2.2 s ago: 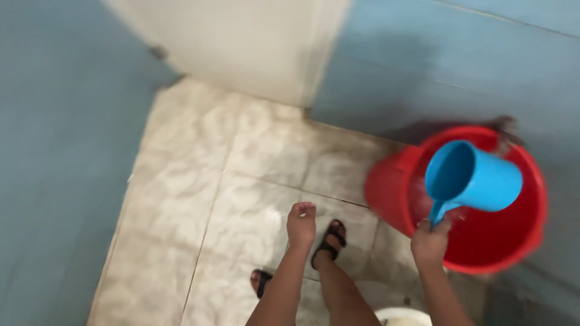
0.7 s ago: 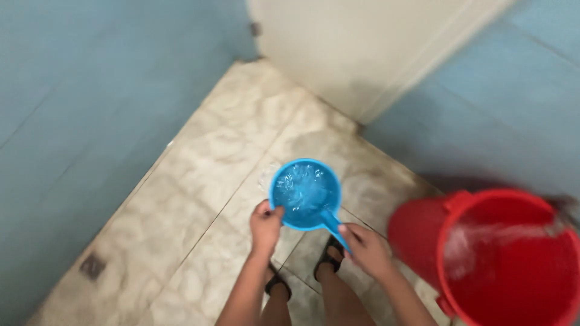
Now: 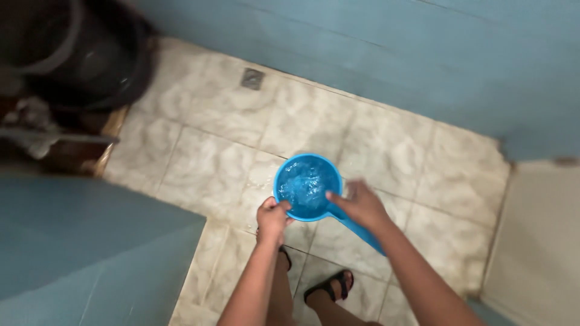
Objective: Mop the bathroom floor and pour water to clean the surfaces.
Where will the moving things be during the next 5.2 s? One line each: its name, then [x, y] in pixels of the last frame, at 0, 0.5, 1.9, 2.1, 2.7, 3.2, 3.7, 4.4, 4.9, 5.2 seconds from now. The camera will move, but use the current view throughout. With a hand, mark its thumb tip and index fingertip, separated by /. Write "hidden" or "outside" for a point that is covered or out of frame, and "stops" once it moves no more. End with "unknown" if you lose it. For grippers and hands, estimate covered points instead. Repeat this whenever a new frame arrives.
blue plastic water dipper: [308, 187] [209, 175] [104, 113] [149, 106] [41, 124] [31, 124] [226, 115] [515, 279] outside outside
left hand: [289, 203]/[280, 208] [202, 209]/[203, 208] [151, 206]/[151, 207] [150, 204]/[151, 203] [151, 206]/[152, 206] [150, 203]/[153, 203] [218, 178]/[219, 177] [418, 238]/[415, 237] outside outside
right hand: [334, 187]/[351, 176] [234, 212]/[244, 210] [150, 150]/[155, 151] [177, 150]/[182, 149] [129, 177]/[120, 139] [129, 172]/[110, 138] [237, 164]/[243, 160] [432, 294]/[434, 290] outside outside

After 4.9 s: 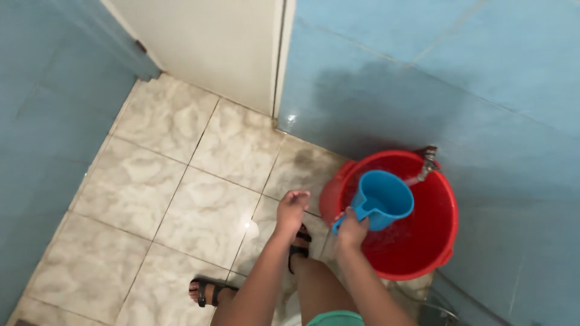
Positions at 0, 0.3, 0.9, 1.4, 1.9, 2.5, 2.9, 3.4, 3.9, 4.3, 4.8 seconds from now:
blue plastic water dipper: [383, 199] [360, 209] hidden hidden hidden hidden hidden hidden hidden hidden hidden
left hand: [306, 194]/[307, 195] [277, 194]/[278, 194] outside outside outside outside outside outside outside outside outside
right hand: [349, 206]/[352, 207] [320, 179]/[316, 178] outside outside outside outside outside outside outside outside outside

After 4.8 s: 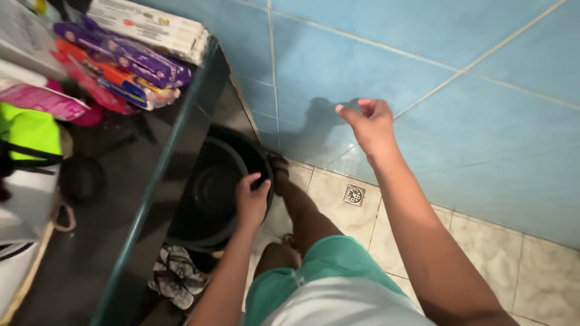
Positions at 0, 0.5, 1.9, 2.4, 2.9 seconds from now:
left hand: [268, 182]/[259, 176] [266, 178]/[258, 173] [281, 181]/[272, 171] [286, 186]/[279, 175] [352, 217]/[349, 202]
right hand: [339, 109]/[361, 104] [332, 119]/[363, 109] [387, 173]/[380, 169] [411, 182]/[404, 176] [488, 291]/[487, 289]

